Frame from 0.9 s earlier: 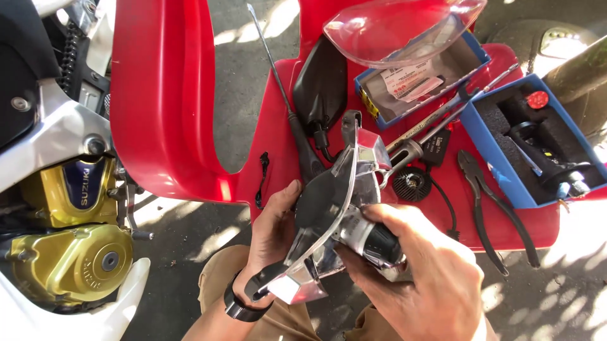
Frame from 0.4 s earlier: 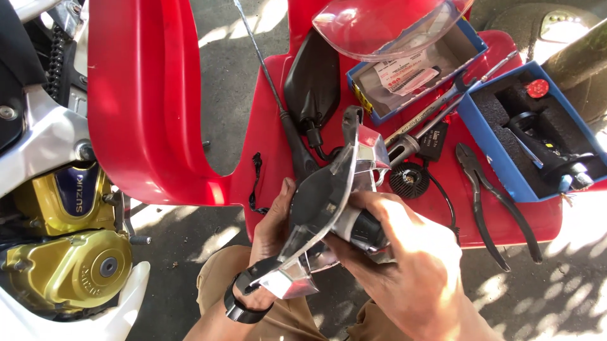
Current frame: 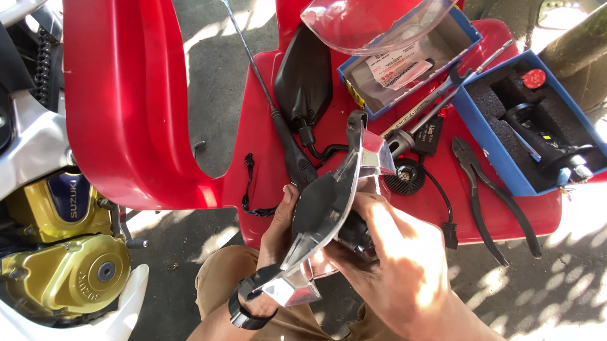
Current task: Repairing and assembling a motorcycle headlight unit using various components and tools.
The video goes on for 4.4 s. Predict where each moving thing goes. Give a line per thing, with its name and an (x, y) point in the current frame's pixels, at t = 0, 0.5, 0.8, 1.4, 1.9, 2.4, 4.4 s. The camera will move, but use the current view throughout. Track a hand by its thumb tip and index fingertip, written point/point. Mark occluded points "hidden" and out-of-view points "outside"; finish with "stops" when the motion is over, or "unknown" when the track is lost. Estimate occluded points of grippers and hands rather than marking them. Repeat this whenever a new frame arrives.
chrome and black headlight reflector housing: (327, 213) (328, 214) (318, 228) (335, 231) (324, 221) (318, 220) (341, 245)
black and silver LED projector bulb: (353, 232) (351, 235) (322, 256) (340, 260) (343, 238) (339, 235) hidden
left hand: (287, 191)/(313, 193) (290, 187)/(331, 196) (277, 185)/(327, 186) (300, 183)/(345, 198) (284, 165)/(362, 182) (283, 164)/(355, 179) (311, 264)/(343, 187)
right hand: (325, 244)/(346, 195) (321, 252)/(348, 197) (442, 288)/(437, 251) (449, 250)/(467, 230) (417, 234)/(449, 203) (358, 268)/(384, 225) unknown

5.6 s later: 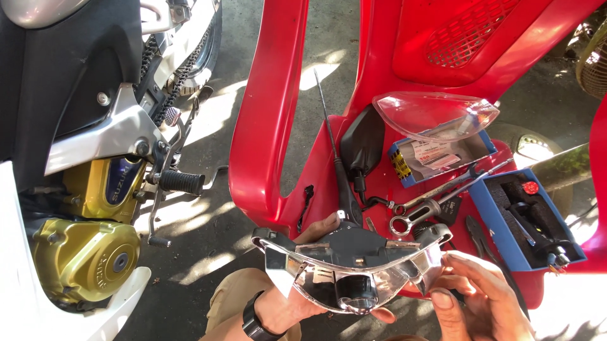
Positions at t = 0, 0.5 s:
black and silver LED projector bulb: (355, 290) (371, 276)
right hand: (439, 289)/(460, 259) (369, 299)/(406, 252)

